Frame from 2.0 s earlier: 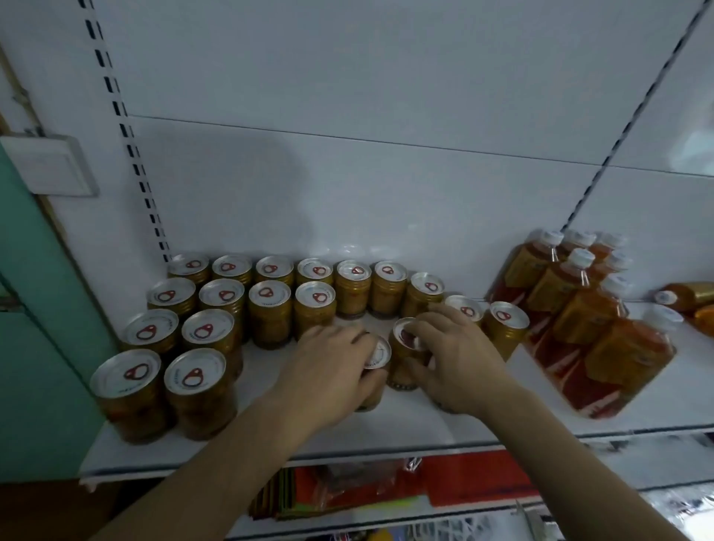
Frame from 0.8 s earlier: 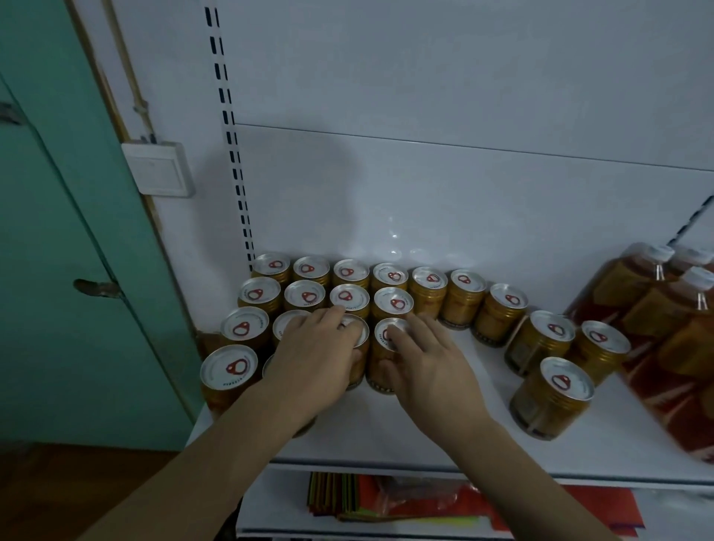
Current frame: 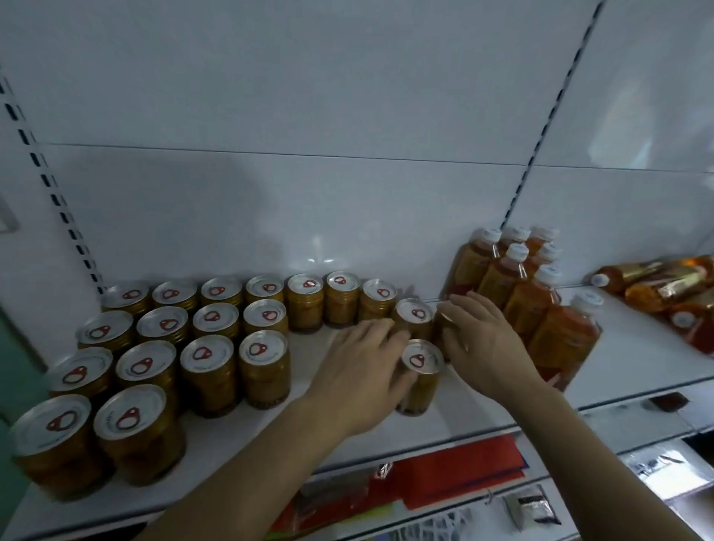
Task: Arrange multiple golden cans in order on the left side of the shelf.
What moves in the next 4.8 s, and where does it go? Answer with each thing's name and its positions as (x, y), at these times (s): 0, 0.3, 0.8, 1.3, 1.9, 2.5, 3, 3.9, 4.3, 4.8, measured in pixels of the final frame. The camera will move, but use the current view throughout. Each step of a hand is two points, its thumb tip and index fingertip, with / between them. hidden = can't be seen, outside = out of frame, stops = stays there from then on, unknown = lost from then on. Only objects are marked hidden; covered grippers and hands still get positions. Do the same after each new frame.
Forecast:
golden can: (417, 377) (416, 377) (301, 407) (233, 429) (206, 425) (219, 422) (232, 420) stops
golden can: (414, 319) (409, 320) (370, 385) (286, 415) (267, 412) (275, 420) stops
golden can: (377, 301) (377, 301) (377, 301) (377, 301) (377, 301) (377, 301) (370, 302) (381, 339) (353, 355) (336, 357)
golden can: (341, 298) (341, 298) (341, 298) (341, 298) (341, 298) (341, 298) (344, 291) (340, 334) (314, 337) (311, 321)
left hand: (415, 368)/(411, 327) (423, 381)/(413, 361) (304, 419)/(294, 394) (237, 443)/(235, 412) (218, 436)/(216, 413) (298, 375)/(291, 329) (355, 311)/(348, 279) (352, 330)/(350, 292) (322, 329)/(321, 301) (319, 320)/(315, 293)
right hand: (449, 331)/(437, 308) (423, 343)/(417, 323) (378, 399)/(387, 383) (290, 438)/(294, 412) (269, 428)/(273, 396) (343, 377)/(356, 347) (369, 315)/(374, 292) (381, 339)/(381, 326) (349, 360)/(351, 332) (333, 366)/(337, 327)

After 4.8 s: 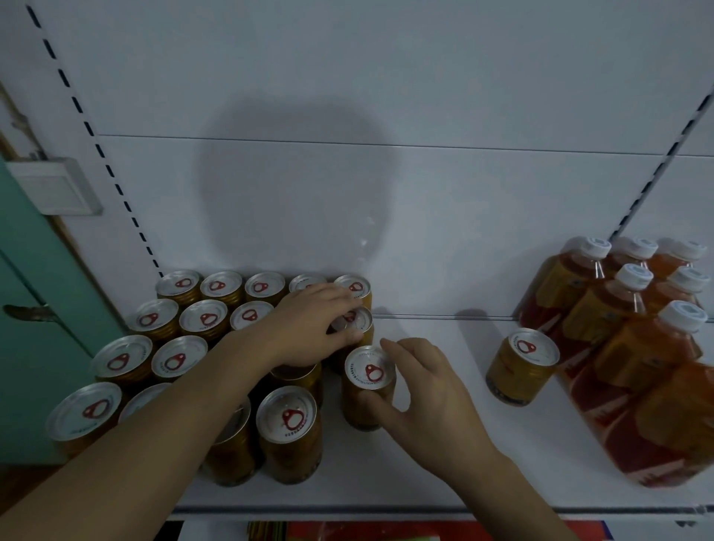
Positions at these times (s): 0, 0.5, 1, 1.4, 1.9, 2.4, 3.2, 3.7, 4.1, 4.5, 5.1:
golden can: (522, 366) (522, 366) (522, 366) (516, 363) (424, 428) (350, 432) (350, 431) (353, 432) (353, 433) (352, 440) (350, 440)
golden can: (367, 386) (347, 381) (351, 371) stops
left hand: (361, 331)/(362, 299) (353, 321)/(360, 306) (363, 336)/(361, 297) (415, 347)/(406, 295) (355, 377)/(357, 347) (304, 443)/(313, 367) (304, 438)/(311, 364) (364, 406)/(355, 344) (357, 399)/(356, 347) (380, 382)/(364, 324) (379, 376)/(356, 314)
right hand: (366, 393)/(378, 344) (344, 384)/(361, 340) (386, 376)/(406, 338) (512, 368)/(536, 337) (419, 448)/(429, 400) (352, 454)/(368, 397) (340, 450)/(360, 400) (360, 476)/(390, 371) (351, 470)/(371, 368) (361, 465)/(364, 334) (372, 428)/(366, 305)

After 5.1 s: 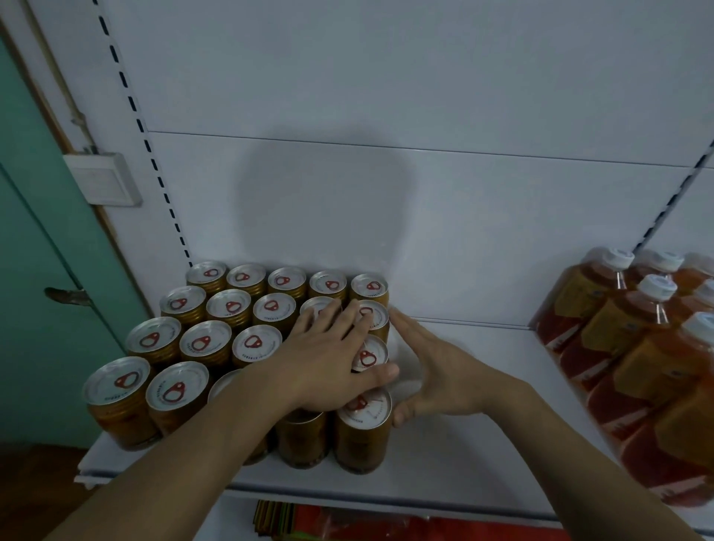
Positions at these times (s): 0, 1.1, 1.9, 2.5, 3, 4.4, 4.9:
left hand: (393, 370)/(373, 311) (365, 340)/(347, 293) (208, 423)/(230, 335) (196, 422)/(230, 336) (156, 356)/(195, 310) (177, 301)/(206, 261) (253, 361)/(287, 285)
right hand: (383, 421)/(383, 302) (382, 353)/(381, 276) (225, 429)/(263, 339) (252, 422)/(288, 336) (165, 383)/(211, 314) (144, 363)/(195, 290) (234, 427)/(313, 334)

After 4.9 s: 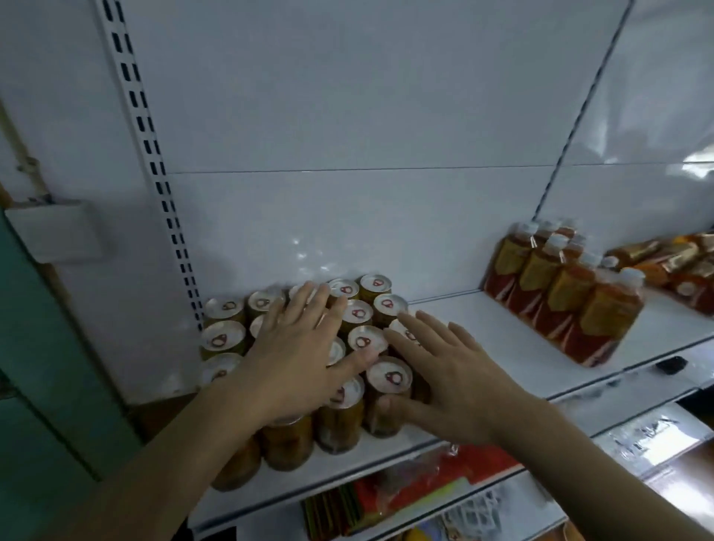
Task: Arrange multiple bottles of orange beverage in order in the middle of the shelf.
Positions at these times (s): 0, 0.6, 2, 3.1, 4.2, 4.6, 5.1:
orange beverage bottle: hidden outside outside (602, 279) (565, 268) stops
orange beverage bottle: hidden outside outside (660, 258) hidden hidden (643, 255)
left hand: (372, 348)/(345, 291) outside/(701, 333) outside (621, 248)/(611, 233) outside outside outside
right hand: (380, 401)/(384, 323) outside outside (628, 240)/(613, 228) outside outside outside

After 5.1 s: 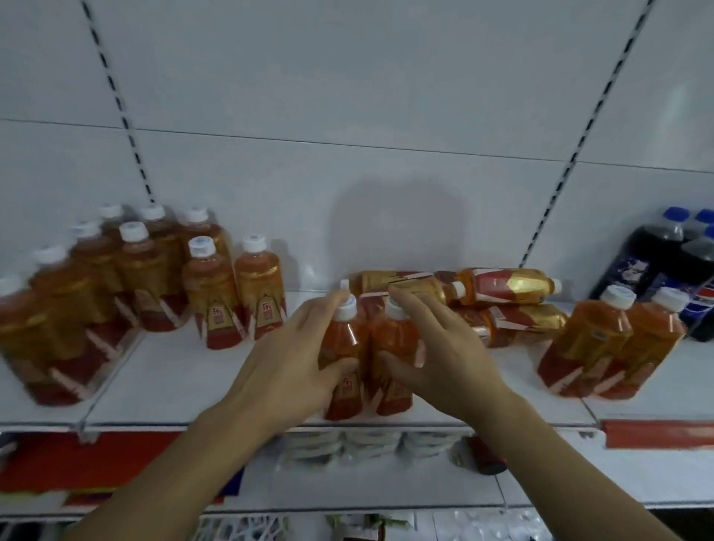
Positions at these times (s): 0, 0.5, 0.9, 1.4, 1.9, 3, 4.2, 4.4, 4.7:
orange beverage bottle: (345, 359) (181, 337) (182, 332) (171, 326) stops
orange beverage bottle: (394, 355) (233, 328) (230, 322) (229, 314) stops
orange beverage bottle: (418, 293) (418, 293) (418, 293) (418, 293) (415, 294) (333, 311) (317, 321) (314, 321) (310, 309)
orange beverage bottle: (420, 334) (420, 334) (420, 334) (420, 334) (433, 337) (380, 306) (355, 304) (348, 302) (342, 286)
orange beverage bottle: (385, 280) (385, 280) (385, 280) (385, 280) (385, 280) (385, 280) (397, 292) (384, 277) (378, 272)
left hand: (359, 353)/(345, 281) (191, 331)/(168, 266) (194, 320)/(169, 256) (378, 330)/(375, 296) (434, 297)/(428, 269) (348, 319)/(315, 283) (361, 265)/(342, 252) (352, 264)/(338, 248) (357, 265)/(343, 238)
right hand: (382, 357)/(392, 290) (216, 325)/(233, 270) (229, 317)/(249, 261) (420, 333)/(433, 307) (438, 352)/(441, 317) (365, 333)/(388, 300) (371, 317)/(375, 277) (371, 298)/(383, 263) (366, 283)/(385, 261)

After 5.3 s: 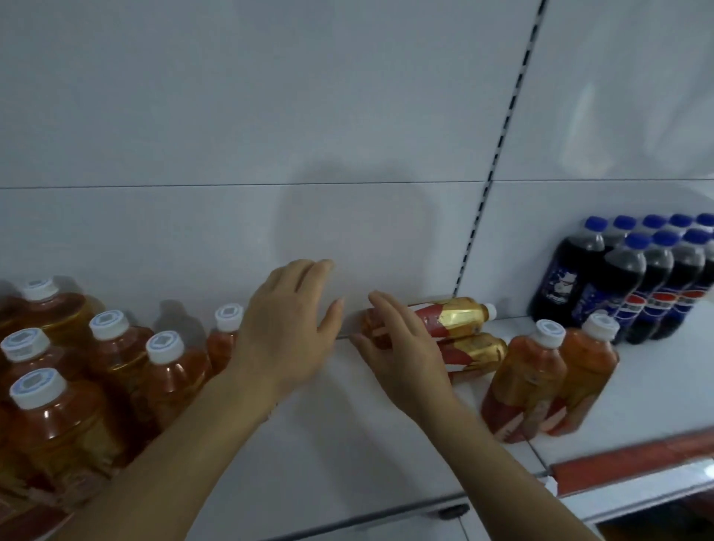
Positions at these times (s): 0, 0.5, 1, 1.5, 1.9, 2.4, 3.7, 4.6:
orange beverage bottle: (437, 319) (442, 318) (403, 307) (346, 361) stops
orange beverage bottle: (469, 356) (469, 356) (469, 356) (469, 356) (469, 356) (463, 355) (412, 337) (413, 314)
orange beverage bottle: (378, 328) (378, 328) (378, 328) (378, 328) (378, 328) (378, 328) (416, 314) (433, 307)
left hand: (336, 302)/(326, 267) (453, 338)/(441, 294) (409, 336)/(383, 302) (370, 395)/(329, 342) (447, 399)/(437, 362) (484, 370)/(453, 336) (421, 360)/(380, 324) (431, 342)/(383, 309)
right hand: (357, 340)/(373, 299) (478, 338)/(496, 306) (458, 301)/(465, 266) (477, 333)/(461, 294) (486, 323)/(475, 292) (482, 306)/(471, 280) (447, 315)/(449, 311) (440, 283)/(408, 261)

